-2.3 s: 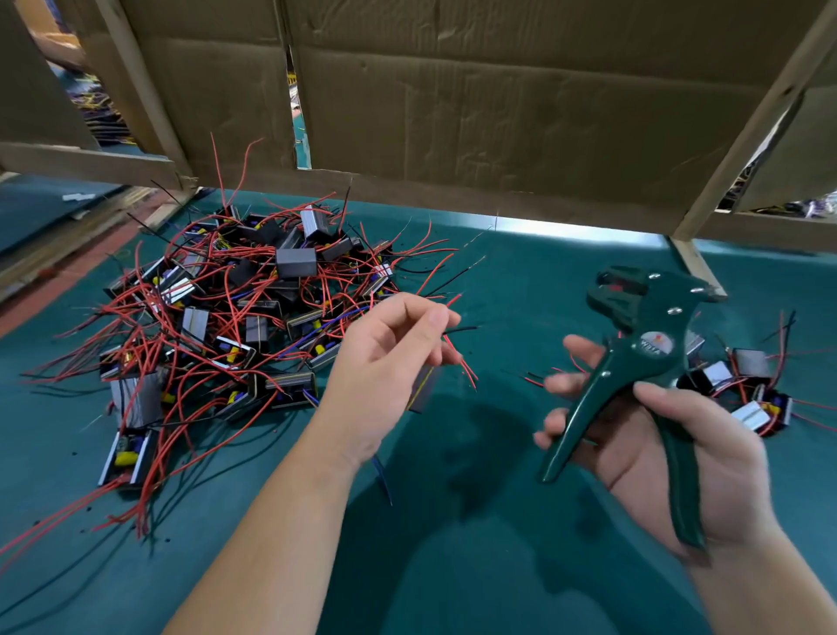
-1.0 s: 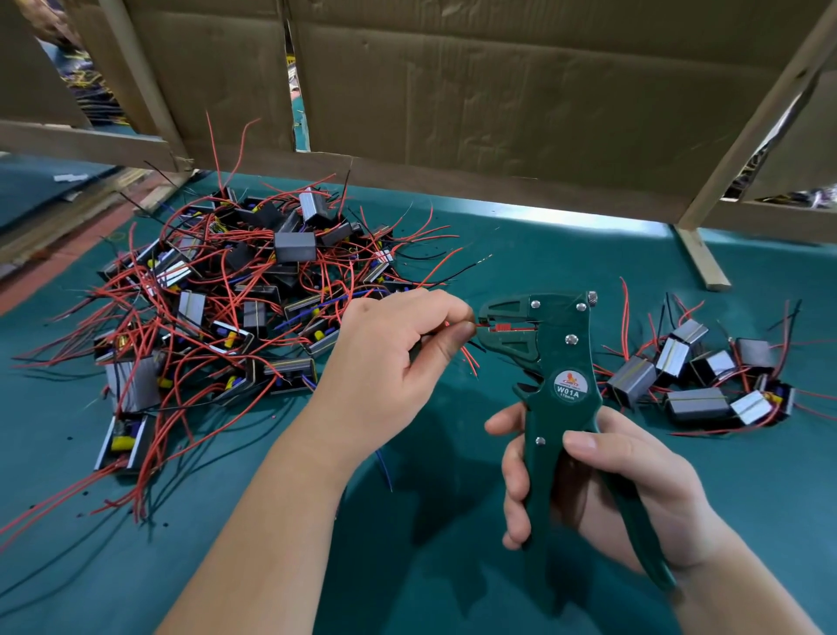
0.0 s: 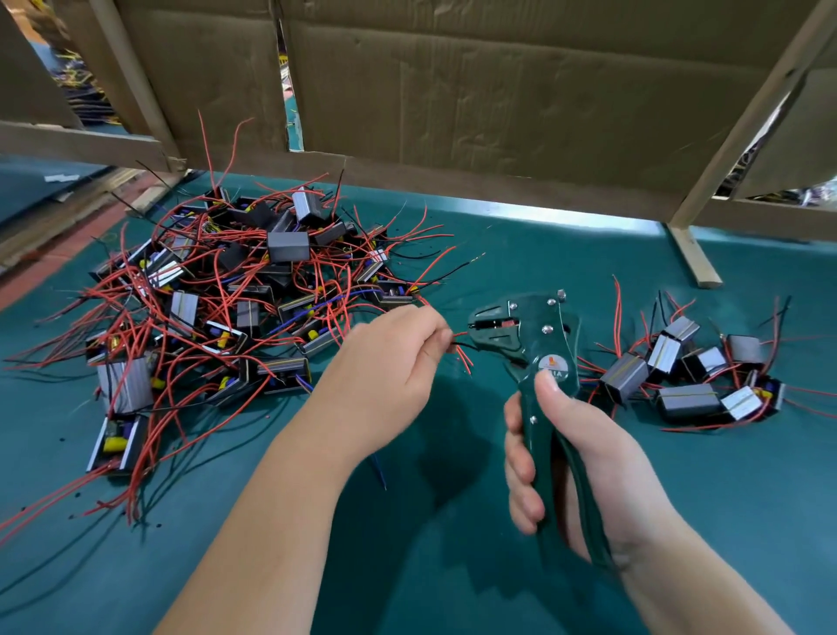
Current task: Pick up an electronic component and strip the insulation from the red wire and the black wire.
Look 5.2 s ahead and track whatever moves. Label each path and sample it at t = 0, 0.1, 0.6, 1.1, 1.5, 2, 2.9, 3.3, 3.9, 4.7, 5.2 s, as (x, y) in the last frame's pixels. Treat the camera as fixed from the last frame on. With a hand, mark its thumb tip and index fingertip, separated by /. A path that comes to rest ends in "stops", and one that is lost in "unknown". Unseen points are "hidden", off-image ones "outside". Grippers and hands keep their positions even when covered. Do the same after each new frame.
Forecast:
green wire stripper: (551, 386) (556, 381) (547, 387) (547, 398) (550, 389) (563, 374) (537, 383) (710, 330) (698, 335) (672, 341) (665, 339)
gray component with red and black wires: (232, 255) (232, 255) (232, 255) (232, 255) (232, 255) (232, 255) (232, 255) (234, 254) (261, 225) (377, 349) (392, 344)
left hand: (447, 329)/(451, 348) (446, 332)/(453, 354) (448, 308)/(448, 330) (458, 312)/(453, 335) (451, 318)/(450, 347) (459, 314)/(469, 327) (395, 283)/(432, 327) (251, 270)/(255, 275) (258, 254)/(246, 219) (320, 296)/(312, 342) (400, 320)/(388, 320)
right hand: (531, 375)/(501, 431) (547, 371)/(499, 409) (549, 419)/(467, 409) (536, 434)/(472, 427) (515, 387)/(495, 425) (550, 418)/(481, 371) (530, 436)/(480, 396) (659, 352)/(646, 319) (658, 356)/(661, 332) (646, 371)/(626, 353) (641, 368)/(594, 318)

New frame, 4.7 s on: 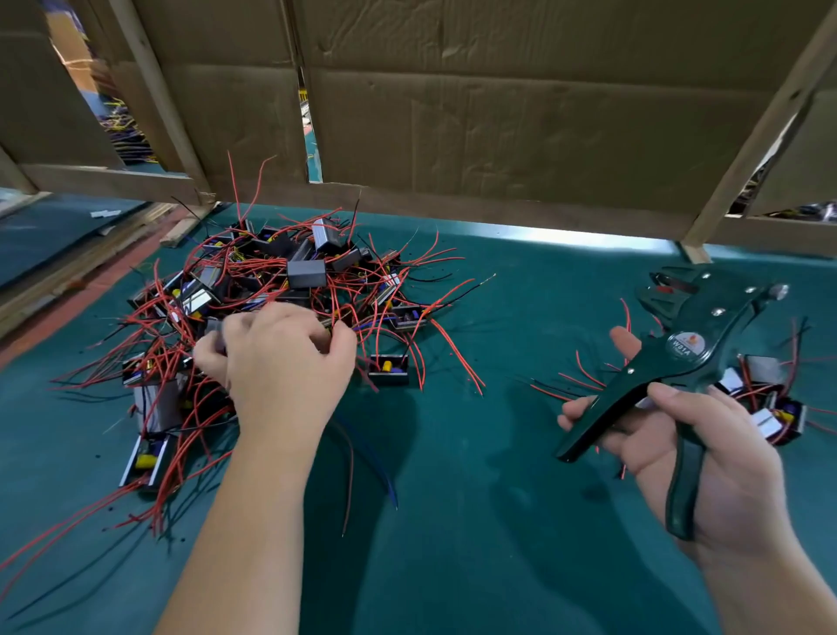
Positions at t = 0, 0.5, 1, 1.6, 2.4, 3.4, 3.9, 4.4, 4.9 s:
green wire stripper: (675, 364) (669, 362) (600, 375) (549, 411) (550, 424) (574, 402) (550, 422) (541, 431) (539, 432)
gray component with red and black wires: (388, 371) (403, 366) (419, 362) (426, 389) hidden hidden hidden hidden hidden
left hand: (335, 321)/(327, 364) (412, 343)/(400, 342) (408, 314)/(426, 300) (445, 317)/(465, 319) (469, 340)/(472, 350) (434, 318)/(455, 323) (466, 347)/(473, 356) (458, 357)/(460, 373) (451, 355)/(447, 372)
right hand: (651, 395)/(629, 376) (646, 391)/(599, 341) (607, 367)/(539, 341) (562, 403)/(466, 407) (539, 428)/(476, 441) (570, 416)/(508, 418) (545, 445)/(482, 451) (530, 461)/(480, 462) (504, 430)/(492, 468)

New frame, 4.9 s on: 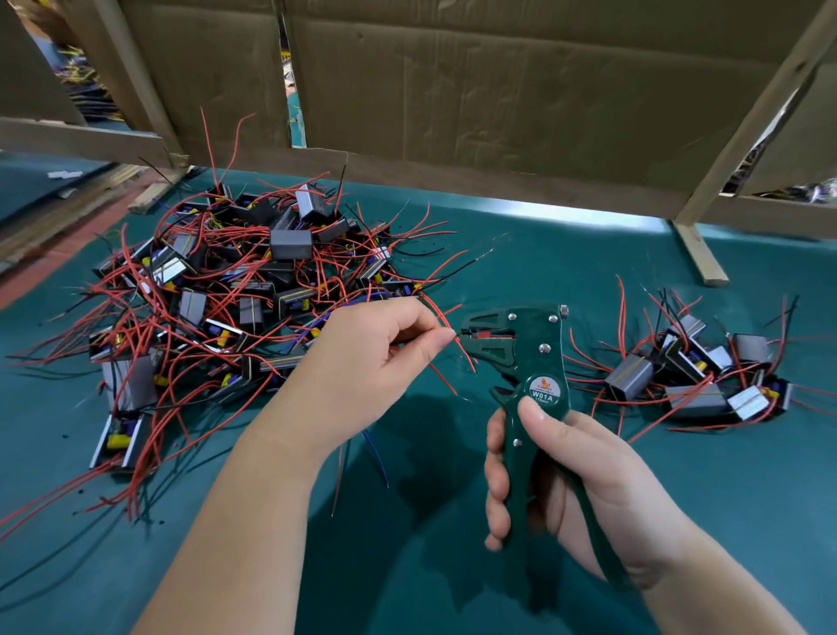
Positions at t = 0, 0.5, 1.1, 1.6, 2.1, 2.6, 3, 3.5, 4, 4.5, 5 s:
green wire stripper: (540, 408) (570, 376) (623, 354) (667, 344) (646, 350) (628, 354) (624, 353) (635, 351) (560, 392) (606, 376) (589, 373)
gray component with red and black wires: hidden (427, 387) (571, 356) hidden hidden hidden hidden hidden hidden hidden hidden
gray component with red and black wires: hidden hidden hidden hidden hidden (378, 338) (417, 347) (415, 371) (413, 397) (414, 402) (415, 407)
left hand: (447, 329)/(442, 347) (424, 309)/(452, 303) (267, 266)/(276, 232) (256, 311)/(238, 282) (201, 287)/(206, 262) (364, 257)/(353, 260) (372, 261)/(391, 266) (472, 322)/(470, 341) (462, 301)/(466, 322) (498, 335)/(483, 353) (461, 297)/(470, 313)
right hand: (505, 407)/(489, 445) (555, 413)/(483, 374) (563, 395)/(560, 342) (621, 367)/(630, 324) (602, 369)/(600, 358) (589, 369)/(587, 360) (609, 377)/(566, 347) (622, 376)/(558, 337) (547, 428)/(475, 392) (577, 406)/(500, 349) (570, 414)/(502, 368)

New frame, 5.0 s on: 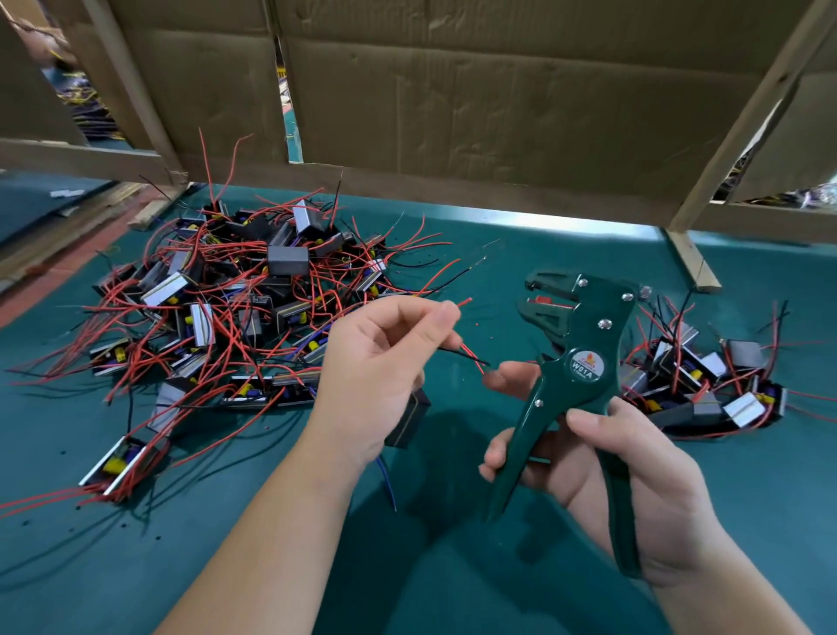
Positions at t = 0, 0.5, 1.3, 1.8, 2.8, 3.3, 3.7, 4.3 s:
green wire stripper: (578, 384) (548, 413) (550, 415) (558, 397) (544, 416) (563, 390) (479, 453) (684, 350)
gray component with red and black wires: (408, 419) (398, 422) (397, 411) (397, 404) (411, 402) (403, 419) hidden hidden
left hand: (452, 310)/(461, 325) (454, 333)/(464, 341) (445, 337)/(446, 357) (427, 320)/(437, 292) (452, 333)/(462, 336) (411, 306)/(445, 321) (378, 291)/(398, 301) (256, 308)/(217, 270)
right hand: (559, 425)/(494, 379) (531, 441)/(472, 437) (532, 402)/(493, 452) (562, 427)/(492, 410) (520, 436)/(476, 446) (538, 409)/(490, 400) (466, 490)/(425, 433) (628, 369)/(642, 357)

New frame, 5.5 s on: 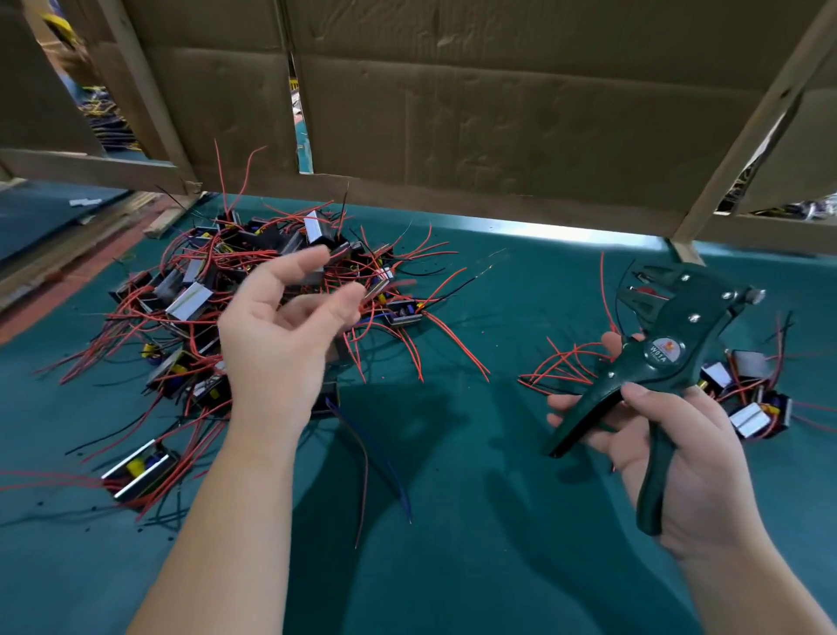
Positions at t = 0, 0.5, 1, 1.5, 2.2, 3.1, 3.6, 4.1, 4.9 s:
green wire stripper: (654, 368) (658, 368) (658, 369) (658, 369) (638, 376) (597, 386) (616, 379) (569, 394) (553, 423)
gray component with red and black wires: hidden (230, 359) (398, 419) (382, 321) (450, 325) (492, 390) (500, 375) (484, 383) (478, 435)
left hand: (357, 287)/(326, 252) (412, 342)/(407, 281) (371, 401)/(417, 363) (393, 337)/(393, 319) (483, 354)/(444, 338) (504, 393)/(505, 368) (409, 315)/(413, 313) (509, 373)/(507, 314) (469, 339)/(494, 339)
right hand: (624, 389)/(615, 355) (634, 390)/(621, 351) (633, 391)/(613, 351) (635, 390)/(608, 352) (641, 408)/(543, 353) (584, 412)/(508, 356) (599, 414)/(526, 346) (547, 429)/(496, 376) (548, 456)/(477, 398)

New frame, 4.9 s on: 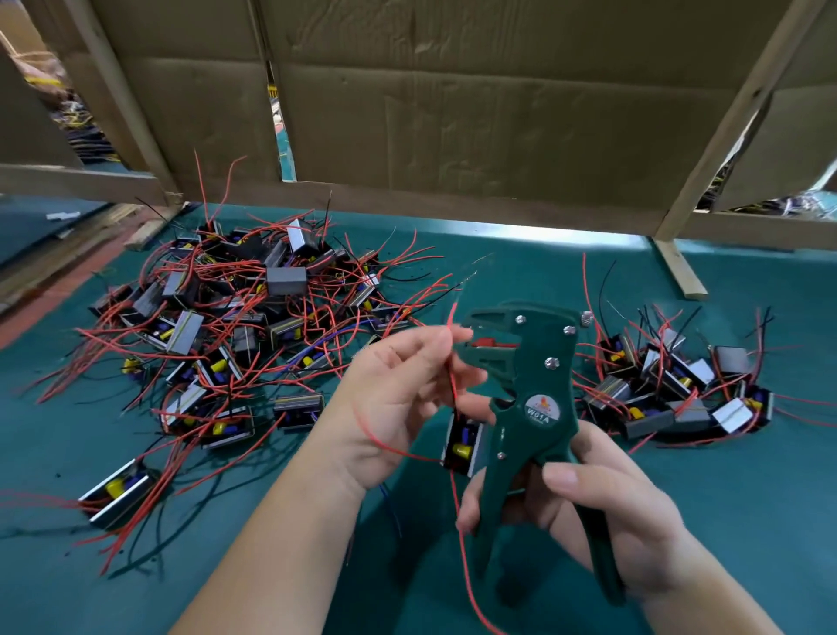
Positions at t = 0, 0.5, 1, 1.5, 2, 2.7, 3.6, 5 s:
green wire stripper: (536, 428) (555, 405) (537, 432) (530, 440) (522, 446) (561, 404) (577, 405) (543, 418)
gray component with red and black wires: (463, 443) (406, 445) hidden hidden hidden (388, 423) (388, 452) hidden
left hand: (452, 346)/(476, 345) (454, 329)/(463, 366) (451, 361)/(433, 393) (435, 372)/(427, 411) (435, 378)/(431, 417) (418, 331)/(431, 343) (434, 333)/(445, 351) (432, 347)/(447, 331)
right hand: (531, 463)/(462, 404) (575, 444)/(480, 409) (524, 488)/(446, 465) (508, 474)/(462, 473) (495, 471)/(470, 489) (572, 428)/(498, 415) (562, 441)/(495, 388) (512, 407)/(504, 465)

